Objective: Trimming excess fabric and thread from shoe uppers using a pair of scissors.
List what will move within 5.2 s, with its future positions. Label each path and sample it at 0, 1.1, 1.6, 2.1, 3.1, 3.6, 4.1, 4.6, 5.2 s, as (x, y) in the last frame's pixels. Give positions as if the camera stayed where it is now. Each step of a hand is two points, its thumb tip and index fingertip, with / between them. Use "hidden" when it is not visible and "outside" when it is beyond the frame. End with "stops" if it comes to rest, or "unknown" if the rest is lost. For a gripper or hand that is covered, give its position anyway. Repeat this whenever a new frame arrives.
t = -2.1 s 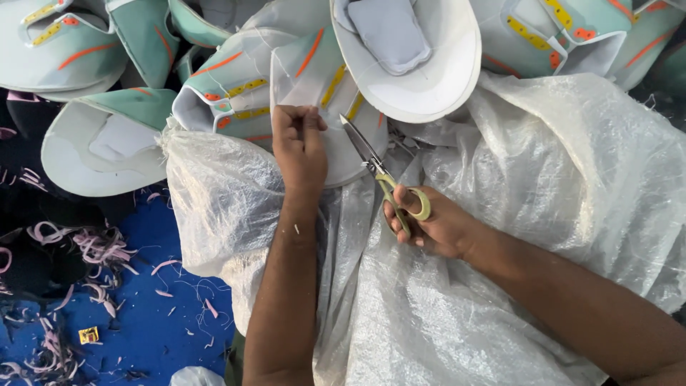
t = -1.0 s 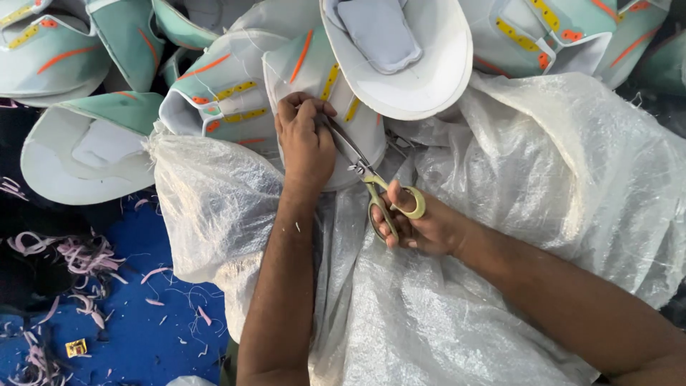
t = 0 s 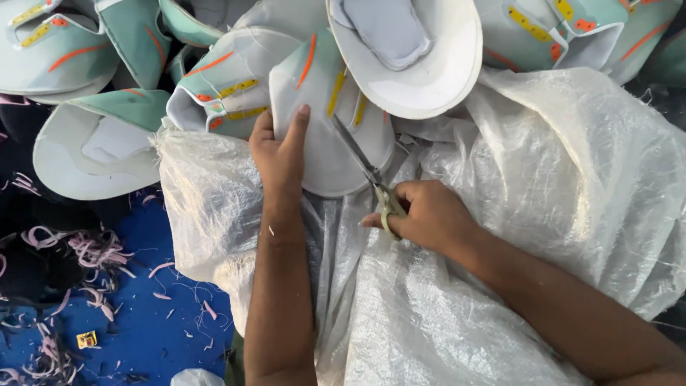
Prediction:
scissors with olive-green handles: (375, 180) (454, 196) (411, 188) (468, 120) (421, 149) (372, 166) (349, 140) (391, 86) (438, 80)
white and mint shoe upper: (330, 113) (254, 100) (264, 97) (383, 118) (314, 144) (304, 148) (305, 149) (319, 132) (315, 123)
left hand: (302, 110)/(296, 107) (288, 153)/(264, 119) (285, 152)/(259, 116) (342, 181)/(328, 135) (198, 150)/(226, 152) (230, 145)/(241, 118) (240, 151)/(252, 125) (269, 139)/(244, 108) (284, 138)/(294, 114)
right hand: (366, 226)/(403, 224) (408, 217)/(419, 199) (386, 206)/(400, 194) (438, 153)/(420, 139) (395, 168)/(421, 155) (378, 225)/(408, 181) (379, 196)/(414, 128) (398, 131)/(431, 108) (431, 159)/(412, 122)

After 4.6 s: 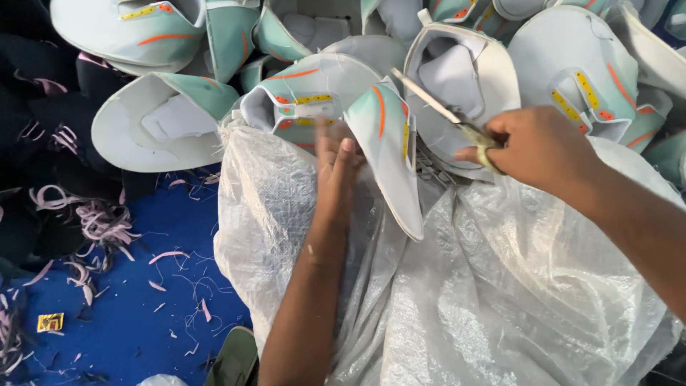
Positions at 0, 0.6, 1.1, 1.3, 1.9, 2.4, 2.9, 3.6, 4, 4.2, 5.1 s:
scissors with olive-green handles: (461, 123) (501, 127) (484, 146) (478, 149) (456, 162) (443, 168) (465, 164) (446, 165) (449, 162) (444, 168) (496, 124)
white and mint shoe upper: (386, 148) (386, 140) (416, 148) (415, 152) (338, 121) (358, 120) (355, 121) (359, 119) (364, 123) (361, 124) (444, 137)
left hand: (347, 142)/(323, 114) (354, 146)/(363, 130) (354, 136)/(360, 100) (373, 156)/(374, 107) (314, 136)/(259, 122) (335, 141)/(286, 112) (327, 137)/(287, 115) (337, 135)/(296, 110) (334, 131)/(298, 109) (319, 131)/(296, 110) (419, 191)/(404, 178)
right hand: (460, 160)/(488, 148) (486, 187)/(467, 157) (464, 200)/(450, 183) (460, 201)/(449, 183) (457, 206)/(473, 158) (448, 198)/(472, 153) (451, 202)/(487, 163) (448, 187)/(482, 159) (472, 161)/(483, 145) (477, 172)/(482, 164) (465, 178)/(457, 160)

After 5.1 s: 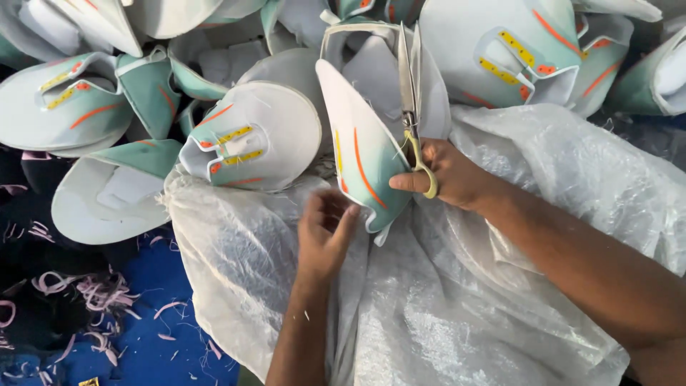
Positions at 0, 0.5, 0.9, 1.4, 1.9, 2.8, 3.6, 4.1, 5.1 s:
scissors with olive-green handles: (411, 123) (426, 115) (398, 161) (367, 191) (373, 184) (391, 169) (386, 161) (376, 184) (373, 174)
white and mint shoe upper: (364, 150) (365, 141) (281, 145) (296, 144) (309, 148) (307, 145) (349, 258) (293, 270) (362, 245)
left hand: (357, 210)/(344, 198) (381, 212)/(366, 181) (314, 206)/(284, 179) (304, 211)/(288, 172) (325, 204)/(304, 175) (362, 208)/(360, 201) (302, 202)/(273, 179) (270, 207)/(238, 186) (289, 260)/(265, 237)
right hand: (395, 186)/(385, 168) (406, 175)/(396, 164) (395, 197)/(398, 182) (385, 239)/(406, 204) (380, 231)/(405, 199) (384, 202)/(400, 194) (389, 206)/(389, 202) (392, 226)/(400, 179) (402, 198)/(403, 174)

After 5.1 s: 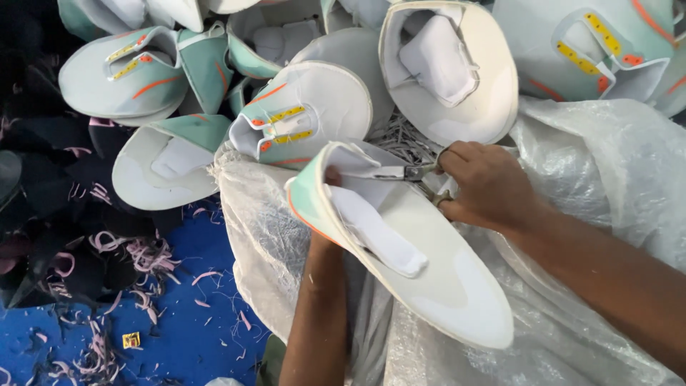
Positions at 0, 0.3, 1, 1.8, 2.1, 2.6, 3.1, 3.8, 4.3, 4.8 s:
scissors with olive-green handles: (412, 173) (416, 162) (416, 172) (419, 168) (412, 165) (423, 164) (407, 92) (443, 120) (435, 129) (451, 111)
white and mint shoe upper: (391, 241) (345, 251) (312, 247) (279, 221) (268, 191) (298, 187) (435, 209) (375, 194) (396, 189) (357, 149)
left hand: (316, 249)/(294, 223) (323, 253)/(303, 227) (339, 251)/(323, 222) (348, 245)/(338, 218) (351, 243)/(343, 216) (389, 207)/(382, 171) (410, 214)/(408, 179) (404, 211)/(408, 179) (410, 215)/(408, 184) (386, 202)/(393, 185)
right hand: (441, 201)/(445, 175) (430, 191)/(451, 183) (424, 204)/(451, 187) (423, 216)/(445, 186) (422, 206)/(455, 198) (424, 204)/(457, 196) (431, 178)/(439, 165) (442, 161)/(442, 158) (434, 172)/(440, 165) (442, 156)/(440, 156)

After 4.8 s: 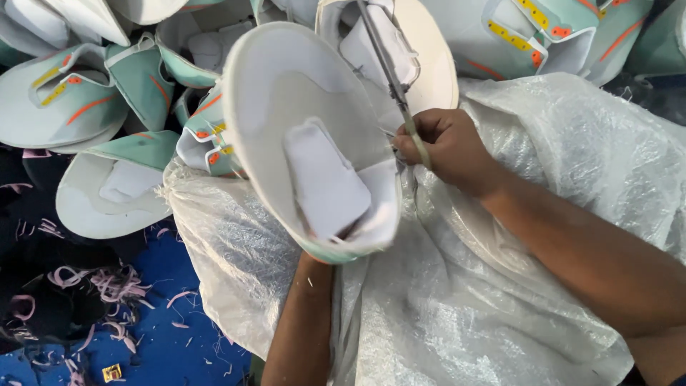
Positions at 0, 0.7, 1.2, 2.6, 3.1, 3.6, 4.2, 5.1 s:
scissors with olive-green handles: (399, 96) (373, 145) (377, 126) (392, 141) (382, 140) (394, 157) (394, 155) (396, 131)
white and mint shoe upper: (313, 148) (229, 172) (237, 166) (194, 181) (239, 150) (264, 164) (241, 163) (234, 155)
left hand: (353, 197)/(360, 178) (331, 228)/(335, 210) (323, 246)/(328, 227) (327, 254)/(332, 237) (319, 255)/(323, 239) stops
right hand: (397, 144)/(396, 144) (383, 196)/(409, 147) (377, 172)/(415, 155) (376, 171)/(407, 149) (418, 149)/(414, 128) (438, 160)/(424, 139) (415, 183)/(431, 145) (425, 136)/(435, 114)

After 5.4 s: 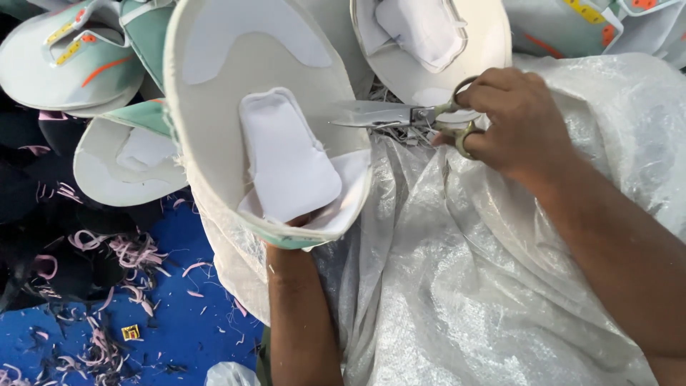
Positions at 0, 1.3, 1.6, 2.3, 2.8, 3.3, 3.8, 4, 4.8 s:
scissors with olive-green handles: (420, 116) (432, 101) (417, 112) (437, 95) (456, 73) (400, 127) (400, 127) (401, 122) (390, 133)
white and mint shoe upper: (268, 120) (226, 132) (284, 148) (383, 169) (262, 136) (262, 149) (255, 146) (263, 133) (224, 151)
left hand: (334, 229)/(336, 214) (332, 232)/(334, 217) (359, 192)/(359, 176) (374, 189)/(373, 173) (366, 189)/(367, 172) (342, 229)/(342, 213) (325, 233)/(326, 215) (323, 232)/(324, 214) (318, 223)/(319, 205)
right hand: (439, 144)/(458, 107) (436, 147)/(473, 100) (431, 153)/(467, 121) (422, 147)/(435, 130) (433, 132)/(443, 117) (407, 181)/(443, 155) (406, 184)/(444, 168) (405, 181)/(432, 164) (409, 178)/(441, 161)

